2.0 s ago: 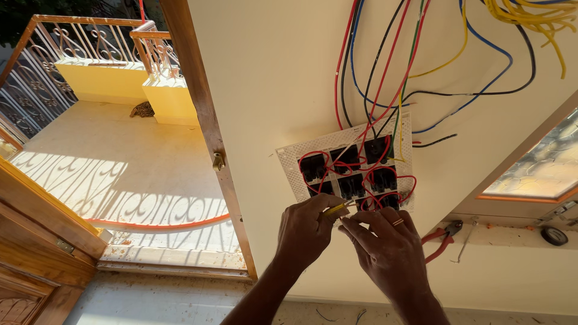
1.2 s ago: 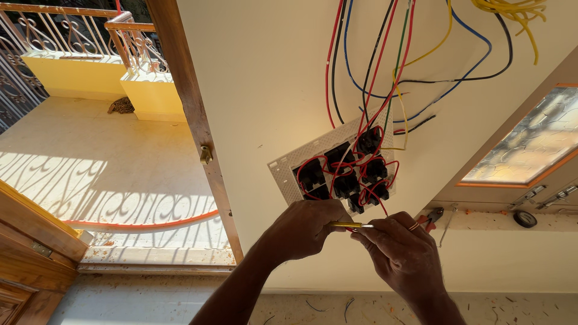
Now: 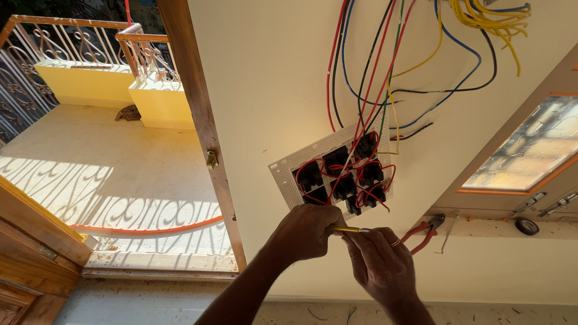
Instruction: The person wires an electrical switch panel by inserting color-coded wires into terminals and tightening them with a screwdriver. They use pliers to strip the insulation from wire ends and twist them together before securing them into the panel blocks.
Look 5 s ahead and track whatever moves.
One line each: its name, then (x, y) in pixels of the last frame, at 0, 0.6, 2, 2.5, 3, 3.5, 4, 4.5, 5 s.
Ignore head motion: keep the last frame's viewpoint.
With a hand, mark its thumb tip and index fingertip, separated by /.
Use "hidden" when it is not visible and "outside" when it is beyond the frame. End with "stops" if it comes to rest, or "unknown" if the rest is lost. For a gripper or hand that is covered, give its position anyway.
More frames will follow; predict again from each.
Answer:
yellow screwdriver: (341, 229) (348, 233) (342, 226) (339, 218) (340, 222) (341, 218) (339, 222) (341, 218) (337, 215)
right hand: (346, 238)/(349, 230) (358, 232)/(350, 248) (350, 231)/(347, 238) (351, 232)/(356, 221) (347, 245)/(345, 237) (345, 240)/(349, 226) (355, 237)/(351, 236) (355, 233)/(359, 235) (346, 240)/(354, 225)

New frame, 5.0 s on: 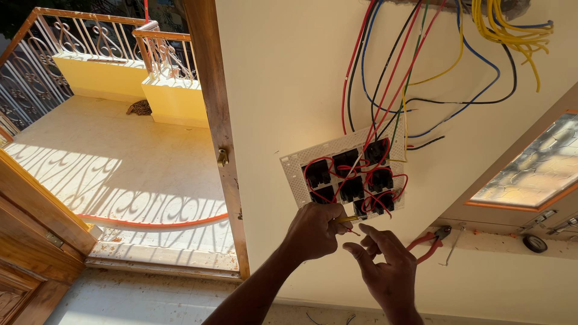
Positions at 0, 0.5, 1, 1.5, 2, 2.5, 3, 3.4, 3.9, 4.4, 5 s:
white switch panel with black modules: (346, 175) (346, 171) (346, 169) (345, 168) (353, 195) (350, 196) (352, 196) (351, 197) (347, 196) (348, 199) (350, 195)
yellow screwdriver: (343, 219) (338, 211) (313, 217) (391, 241) (410, 251) (405, 230) (398, 230) (385, 225) (392, 231) (402, 231) (395, 230)
red wire: (348, 175) (339, 170) (334, 162) (338, 171) (338, 171) (338, 171) (338, 171) (338, 171) (338, 171) (338, 171) (334, 175)
left hand: (337, 226)/(339, 229) (340, 217)/(336, 217) (320, 224)/(334, 208) (329, 203)/(288, 192) (338, 221)/(333, 224) (340, 220)/(324, 235) (343, 221)/(332, 234) (341, 221)/(330, 234) (336, 216)/(320, 232) (339, 219)/(325, 235) (348, 229)/(342, 232)
right hand: (351, 245)/(360, 230) (363, 228)/(347, 238) (333, 254)/(333, 235) (386, 245)/(394, 233) (414, 255)/(440, 257) (397, 231)/(413, 223) (388, 233)/(402, 215) (387, 240)/(388, 232) (402, 244)/(402, 230) (361, 231)/(368, 223) (359, 210)/(358, 205)

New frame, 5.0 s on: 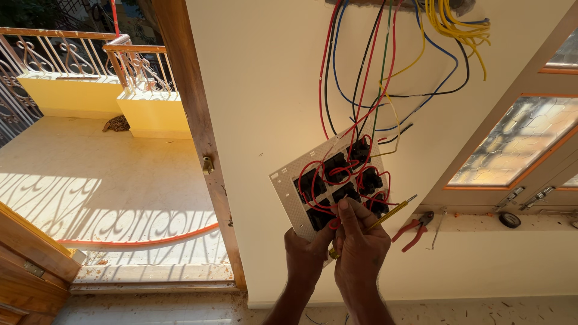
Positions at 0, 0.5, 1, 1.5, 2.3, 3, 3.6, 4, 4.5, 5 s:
white switch panel with black modules: (334, 188) (353, 171) (353, 171) (353, 171) (353, 171) (351, 181) (349, 183) (345, 181) (350, 178) (347, 176)
yellow screwdriver: (381, 219) (379, 223) (361, 243) (351, 245) (381, 247) (377, 236) (353, 235) (347, 227) (393, 232) (346, 236)
red wire: (318, 172) (331, 170) (333, 166) (339, 165) (372, 170) (363, 172) (361, 172) (358, 173) stops
left hand: (337, 223)/(331, 227) (317, 222)/(296, 206) (334, 204)/(326, 202) (341, 202)/(340, 210) (327, 209)/(305, 200) (336, 216)/(334, 223) (338, 215)/(335, 225) (334, 215)/(331, 225) stops
right hand: (345, 204)/(344, 199) (341, 208)/(346, 200) (338, 223)/(337, 215) (330, 228)/(339, 220) (352, 224)/(355, 218) (360, 221)/(362, 211) (353, 222)/(357, 207) (349, 222)/(353, 209) (357, 216)/(359, 213) (341, 222)/(347, 215)

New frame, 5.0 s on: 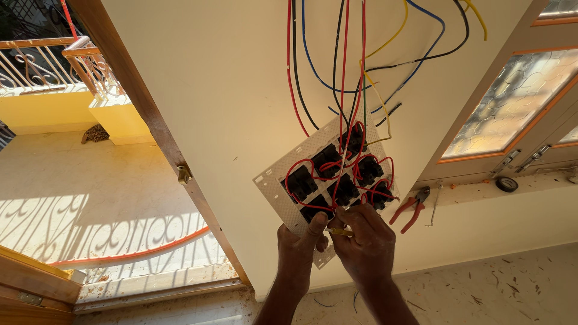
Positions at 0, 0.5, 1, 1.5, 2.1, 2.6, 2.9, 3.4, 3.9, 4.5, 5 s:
white switch panel with black modules: (327, 188) (324, 186) (324, 188) (322, 186) (322, 185) (318, 186) (321, 187) (320, 186) (317, 183) stops
yellow screwdriver: (341, 232) (373, 220) (351, 219) (373, 217) (370, 214) (364, 225) (345, 213) (349, 216) (354, 222) (355, 211) (347, 203)
red wire: (340, 172) (340, 171) (339, 173) (337, 171) (335, 172) (333, 175) (334, 176) (334, 173) (323, 171) stops
left hand: (322, 213)/(323, 223) (319, 213)/(321, 219) (320, 214)/(320, 219) (318, 214)/(317, 222) (317, 217)/(318, 220) (314, 216)/(313, 222) (318, 217)/(317, 225) (325, 216)/(315, 212) (315, 208)/(304, 205) (317, 221)/(309, 215) (324, 230)/(299, 207)
right hand: (334, 218)/(339, 211) (337, 212)/(337, 207) (334, 208)/(341, 209) (336, 206)/(339, 217) (332, 207)/(333, 212) (335, 210)/(334, 222) (330, 208)/(341, 224) (331, 205)/(339, 220) (327, 209)/(321, 214) (321, 203)/(318, 212) (320, 202)/(317, 210)

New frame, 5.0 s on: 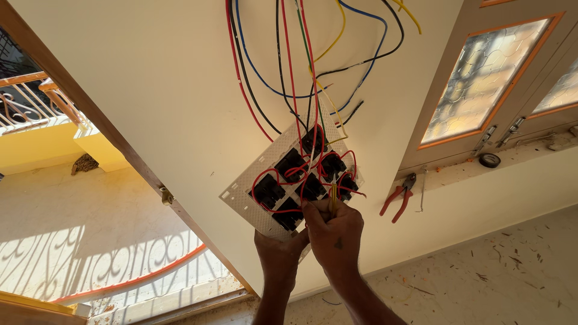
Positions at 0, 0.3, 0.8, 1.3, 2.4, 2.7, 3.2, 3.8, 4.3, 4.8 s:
yellow screwdriver: (333, 200) (337, 196) (336, 197) (339, 199) (340, 212) (337, 209) (336, 205) (340, 206) (340, 225) (373, 229)
left hand: (314, 230)/(288, 211) (310, 219)/(277, 201) (316, 227)/(282, 201) (301, 214)/(284, 208) (302, 211)/(297, 215) (299, 211)/(295, 220) (295, 208)/(292, 227) (302, 211)/(295, 218) (306, 210)/(296, 217) (309, 210)/(298, 217)
right hand: (306, 203)/(305, 211) (305, 201)/(304, 209) (302, 202)/(302, 207) (306, 204)/(311, 217) (312, 206)/(322, 226) (306, 206)/(311, 223) (302, 207)/(304, 217) (312, 210)/(308, 212) (346, 240)/(342, 216) (366, 229)/(368, 215)

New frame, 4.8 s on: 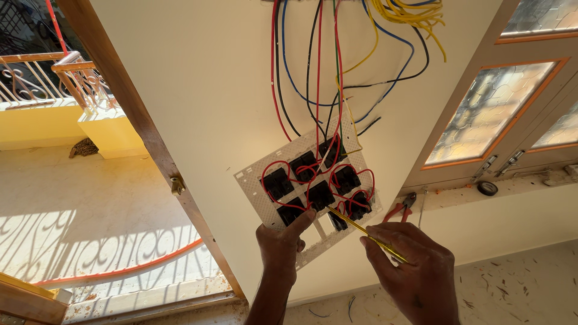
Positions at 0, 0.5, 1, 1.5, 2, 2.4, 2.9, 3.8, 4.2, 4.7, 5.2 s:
yellow screwdriver: (375, 240) (366, 241) (366, 224) (359, 220) (338, 206) (340, 205) (334, 201) (332, 200) (342, 204) (335, 202) (337, 204)
left hand: (312, 216)/(300, 222) (313, 217)/(301, 224) (310, 211)/(291, 219) (311, 206)/(291, 212) (312, 206)/(288, 220) (312, 208)/(291, 223) (312, 204)/(289, 218) (312, 206)/(289, 213) (311, 205)/(287, 214) (313, 205)/(287, 230) (314, 205)/(291, 231)
right hand: (368, 239)/(371, 226) (360, 242)/(362, 231) (363, 223)/(368, 219) (358, 219)/(365, 222) (335, 215)/(364, 217) (342, 213)/(367, 214) (340, 211)/(371, 214) (339, 210)/(365, 207) (337, 211)/(360, 205) (335, 210)/(360, 202) (333, 216)/(348, 196)

